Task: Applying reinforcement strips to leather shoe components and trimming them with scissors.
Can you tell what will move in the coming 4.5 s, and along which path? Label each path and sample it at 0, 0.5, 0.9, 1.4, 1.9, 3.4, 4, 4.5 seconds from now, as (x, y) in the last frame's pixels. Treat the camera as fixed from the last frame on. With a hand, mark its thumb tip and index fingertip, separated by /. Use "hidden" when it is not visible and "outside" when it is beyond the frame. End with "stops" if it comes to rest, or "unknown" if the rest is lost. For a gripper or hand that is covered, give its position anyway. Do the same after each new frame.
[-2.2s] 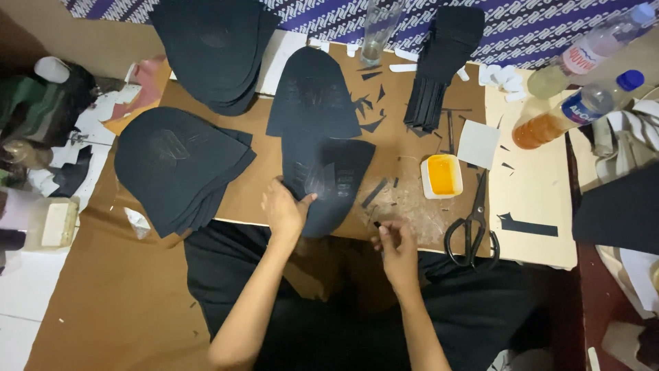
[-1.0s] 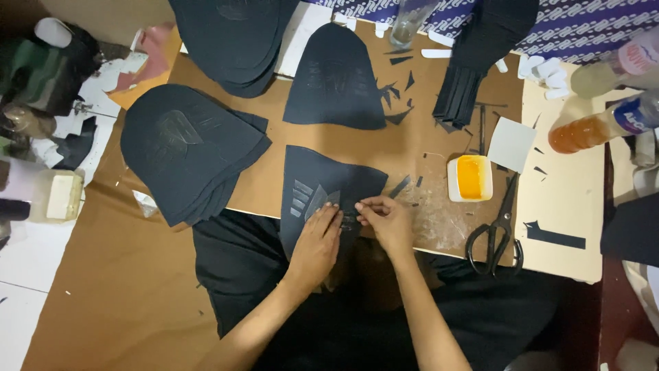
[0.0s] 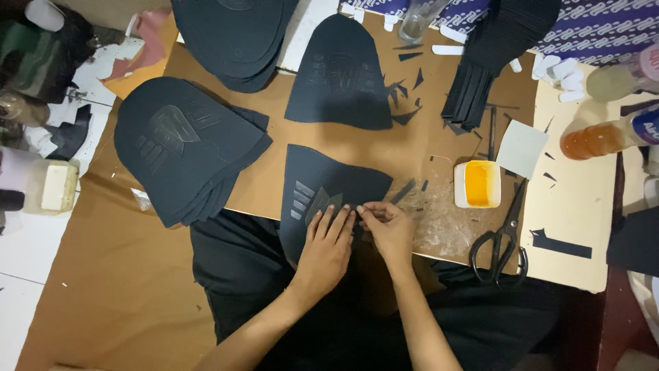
short black strip piece: (354, 209) (356, 210) (362, 212) (359, 208) (356, 208) (361, 207) (360, 209) (366, 202)
right hand: (358, 209)/(364, 206) (363, 213)/(363, 207) (371, 215)/(374, 213) (365, 207)/(375, 219) (365, 213)/(368, 206) (370, 204)/(376, 207) (374, 233)/(365, 208) (402, 210)/(392, 200)

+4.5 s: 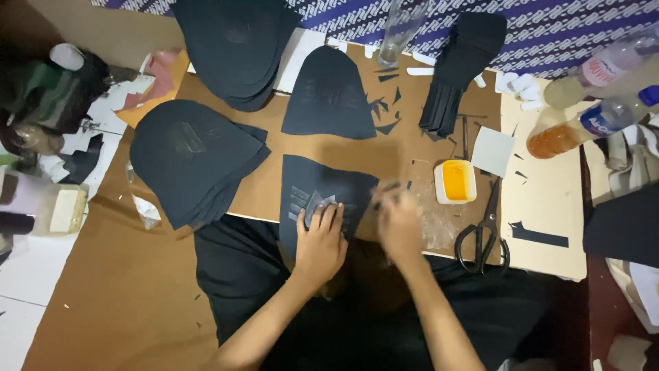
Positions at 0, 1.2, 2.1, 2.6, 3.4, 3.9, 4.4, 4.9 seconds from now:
black scissors: (488, 222) (489, 225) (414, 276) (413, 265) (413, 259) (454, 250) (464, 231) (455, 217)
black reinforcement strip: (385, 193) (391, 217) (400, 207) (399, 206) (392, 204) (386, 220) (405, 239) (403, 237)
left hand: (340, 235)/(342, 206) (395, 215)/(394, 212) (407, 203)/(408, 208) (407, 206)/(408, 211) (404, 203)/(404, 208) (395, 219)/(400, 223) (400, 228)/(401, 237) (398, 238)/(396, 234)
right hand: (387, 205)/(377, 197) (473, 245)/(497, 245) (406, 292)/(396, 303) (399, 274)/(398, 286) (402, 267)/(408, 289) (433, 270)/(430, 277) (424, 232)/(433, 234) (416, 228)/(430, 228)

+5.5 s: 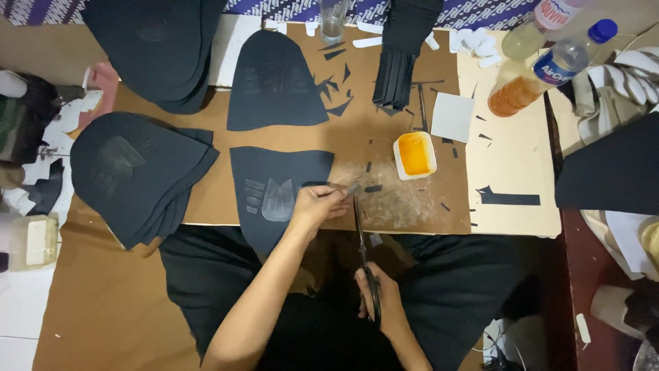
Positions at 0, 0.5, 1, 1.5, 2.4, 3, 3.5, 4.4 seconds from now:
black scissors: (364, 253) (360, 246) (361, 245) (365, 246) (473, 197) stops
black reinforcement strip: (349, 190) (348, 191) (347, 191) (347, 191) (319, 214) (321, 234) (318, 240) (304, 199)
left hand: (347, 191)/(349, 192) (347, 189)/(347, 195) (347, 190)/(348, 193) (347, 186)/(350, 194) (317, 214)/(315, 210) (317, 230)/(323, 229) (312, 241)/(314, 242) (287, 214)/(290, 204)
right hand: (356, 268)/(355, 283) (352, 263)/(355, 275) (352, 261)/(357, 273) (353, 257)/(359, 274) (466, 216)/(486, 212) (329, 235)/(336, 221) (323, 241)/(330, 230) (306, 200)/(318, 192)

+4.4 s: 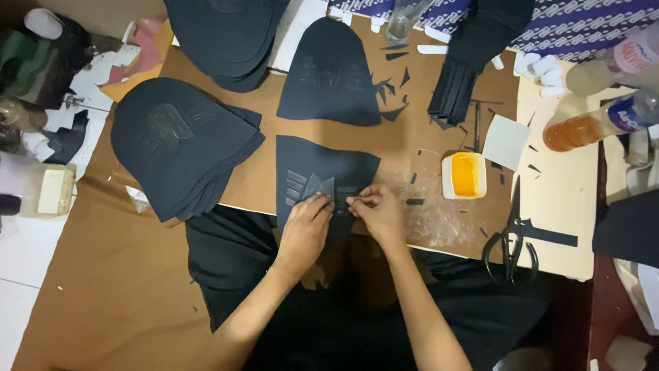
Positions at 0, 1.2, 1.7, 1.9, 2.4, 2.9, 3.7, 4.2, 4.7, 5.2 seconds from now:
left hand: (330, 214)/(335, 204) (336, 221)/(342, 200) (334, 226)/(342, 203) (334, 226)/(343, 202) (335, 226)/(345, 200) (335, 226)/(345, 201) (339, 221)/(334, 206) (335, 230)/(338, 219) (336, 229)/(339, 217) (336, 229)/(342, 210)
right hand: (349, 201)/(360, 195) (349, 199)/(358, 196) (350, 199)/(360, 196) (352, 202)/(363, 200) (361, 221)/(351, 204) (359, 218)/(353, 199) (359, 196)/(363, 195) (348, 215)/(348, 208) (348, 210)/(350, 204) (348, 209)/(351, 205)

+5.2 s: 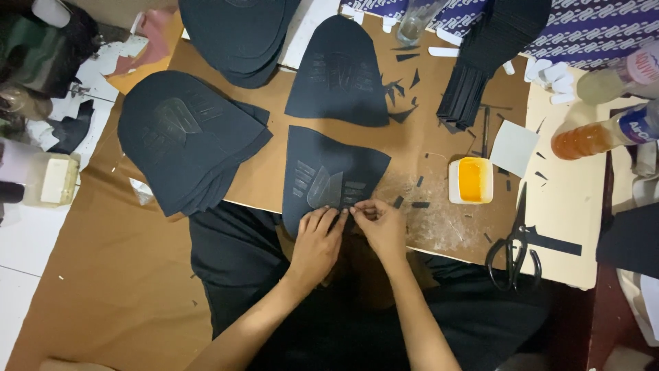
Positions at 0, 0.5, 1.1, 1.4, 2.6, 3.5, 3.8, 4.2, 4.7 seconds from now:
short black strip piece: (398, 202) (398, 202) (398, 202) (398, 202) (355, 228) (353, 201) stops
left hand: (341, 230)/(348, 211) (338, 233)/(348, 213) (340, 235)/(350, 214) (344, 236)/(353, 211) (364, 241)/(357, 229) (338, 221)/(347, 209) stops
right hand: (354, 211)/(357, 206) (360, 226)/(359, 215) (356, 236)/(353, 214) (367, 238)/(364, 211) (356, 225)/(373, 190) (358, 198)/(358, 194) (358, 197)/(358, 195) (355, 200)/(354, 196) (353, 203)/(352, 196)

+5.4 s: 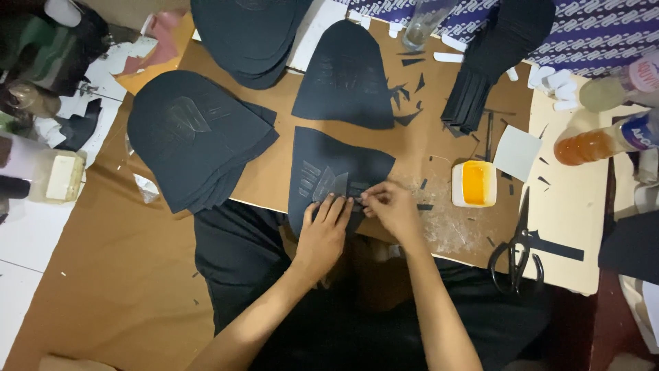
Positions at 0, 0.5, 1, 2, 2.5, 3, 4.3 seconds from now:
short black strip piece: (425, 207) (425, 207) (425, 207) (425, 207) (425, 207) (426, 210) (360, 193)
left hand: (341, 223)/(352, 202) (342, 227)/(354, 203) (343, 223)/(352, 201) (344, 221)/(344, 209) (344, 226)/(355, 200) (357, 224)/(361, 202) (348, 221)/(350, 204)
right hand: (363, 200)/(361, 195) (362, 200)/(369, 201) (363, 197)/(371, 200) (359, 197)/(371, 200) (416, 198)/(419, 198) (430, 212)/(429, 209) (364, 196)/(365, 189)

